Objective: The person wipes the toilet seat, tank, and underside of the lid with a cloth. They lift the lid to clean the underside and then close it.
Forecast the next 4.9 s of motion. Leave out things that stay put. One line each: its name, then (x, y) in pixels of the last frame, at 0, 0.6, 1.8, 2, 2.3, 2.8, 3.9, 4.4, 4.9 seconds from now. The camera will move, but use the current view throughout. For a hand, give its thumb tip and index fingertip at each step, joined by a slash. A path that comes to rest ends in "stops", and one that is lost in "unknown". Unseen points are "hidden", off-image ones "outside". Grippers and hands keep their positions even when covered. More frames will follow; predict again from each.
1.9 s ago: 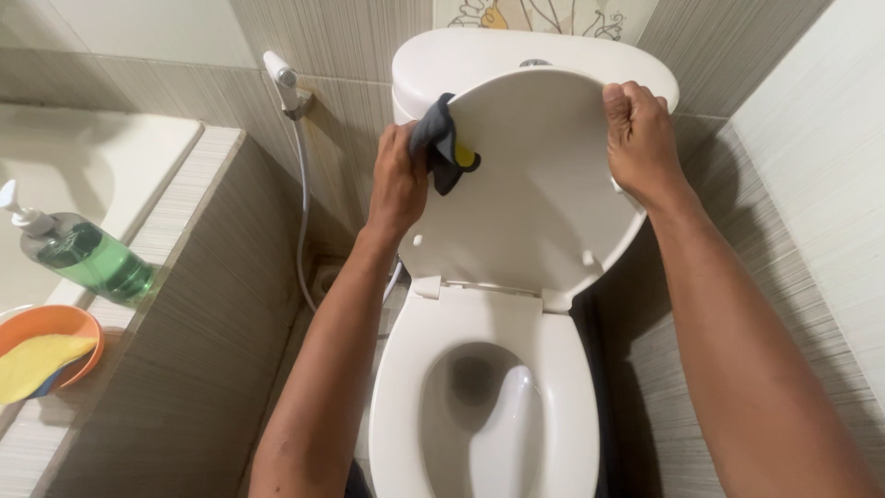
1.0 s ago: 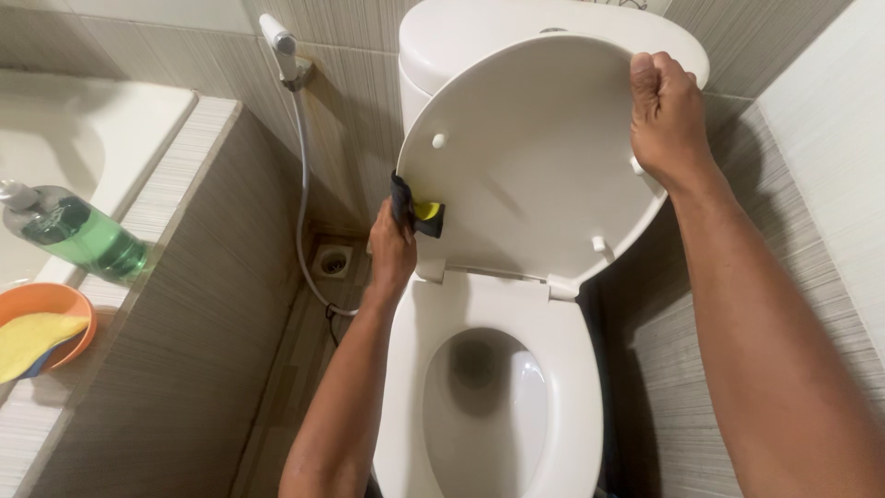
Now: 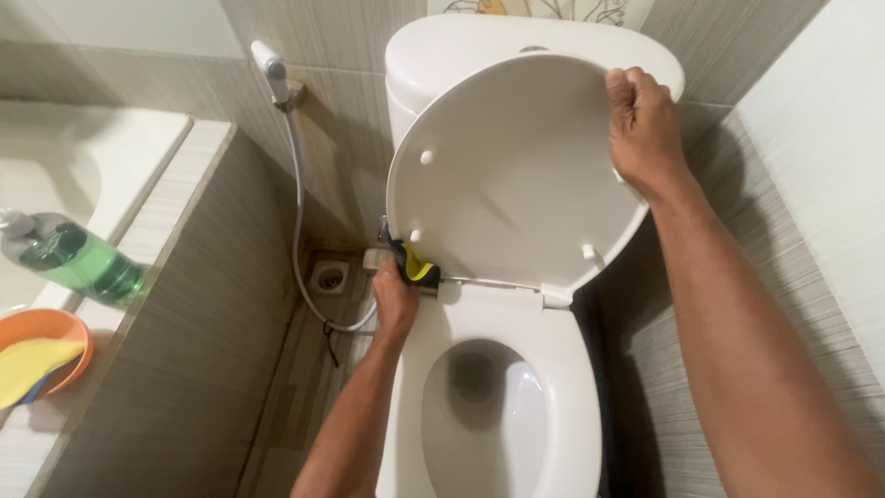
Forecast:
dark gray and yellow cloth: (413, 267) (401, 216) (456, 78) (510, 68) (527, 65) (520, 76) (605, 128) (646, 162) (591, 271)
white toilet lid: (517, 174) (521, 181) (535, 184) (528, 185) (531, 183) (524, 187) (529, 181) (536, 179) (538, 178)
left hand: (404, 273)/(404, 257) (390, 210)/(386, 200) (490, 76)/(510, 39) (534, 74)/(561, 41) (540, 76)/(567, 43) (514, 112)/(504, 25) (436, 100)/(457, 69) stops
right hand: (612, 71)/(616, 112) (614, 75)/(618, 107) (616, 73)/(614, 113) (619, 75)/(610, 113) (628, 75)/(627, 56) (567, 81)/(572, 66) (639, 150)/(653, 134) (630, 216)/(647, 197) (588, 271)/(601, 263)

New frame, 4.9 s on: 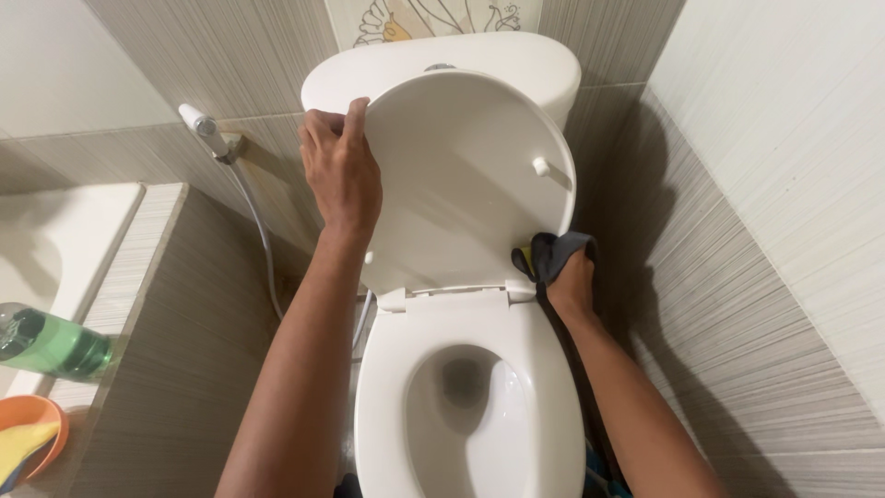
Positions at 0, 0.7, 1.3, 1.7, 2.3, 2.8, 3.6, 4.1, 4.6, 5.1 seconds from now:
dark gray and yellow cloth: (553, 257) (535, 280) (550, 266) (569, 224) (568, 160) (527, 113) (420, 83) (417, 127) (407, 174) (408, 171)
white toilet lid: (463, 184) (464, 181) (464, 178) (454, 185) (446, 191) (443, 195) (439, 199) (443, 193) (443, 190) (451, 191)
right hand: (550, 258)/(561, 247) (525, 289)/(540, 277) (521, 270)/(542, 271) (547, 218)/(568, 222) (567, 154)/(572, 152) (543, 115)/(539, 106) (418, 128)/(392, 87) (396, 207)/(379, 188) (387, 180)/(359, 164) (375, 194)/(359, 173)

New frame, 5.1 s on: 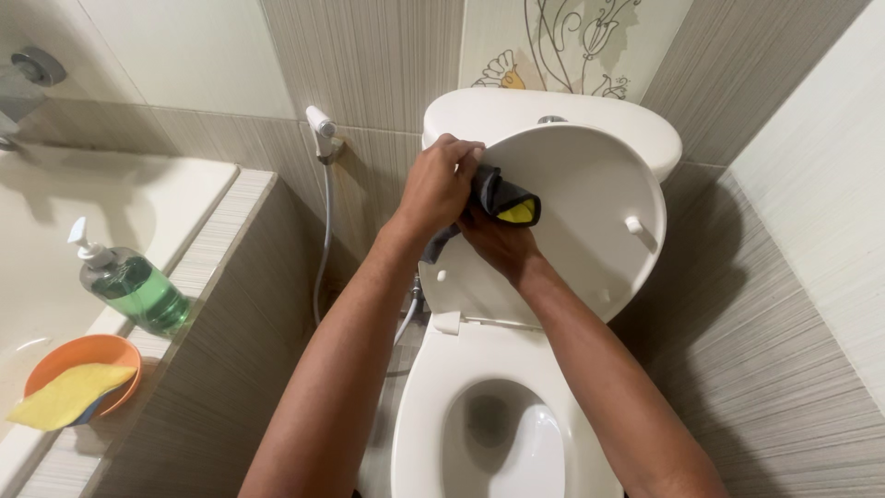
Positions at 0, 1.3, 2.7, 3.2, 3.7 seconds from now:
dark gray and yellow cloth: (495, 201) (637, 218) (643, 290) (639, 299) (638, 299)
left hand: (475, 149)/(479, 147) (463, 158)/(478, 146) (462, 161)/(478, 147) (460, 160)/(477, 146) (475, 179)/(482, 148)
right hand: (459, 215)/(450, 193) (621, 234)/(613, 213) (596, 302)/(604, 280) (599, 312)/(597, 287) (597, 315)/(592, 289)

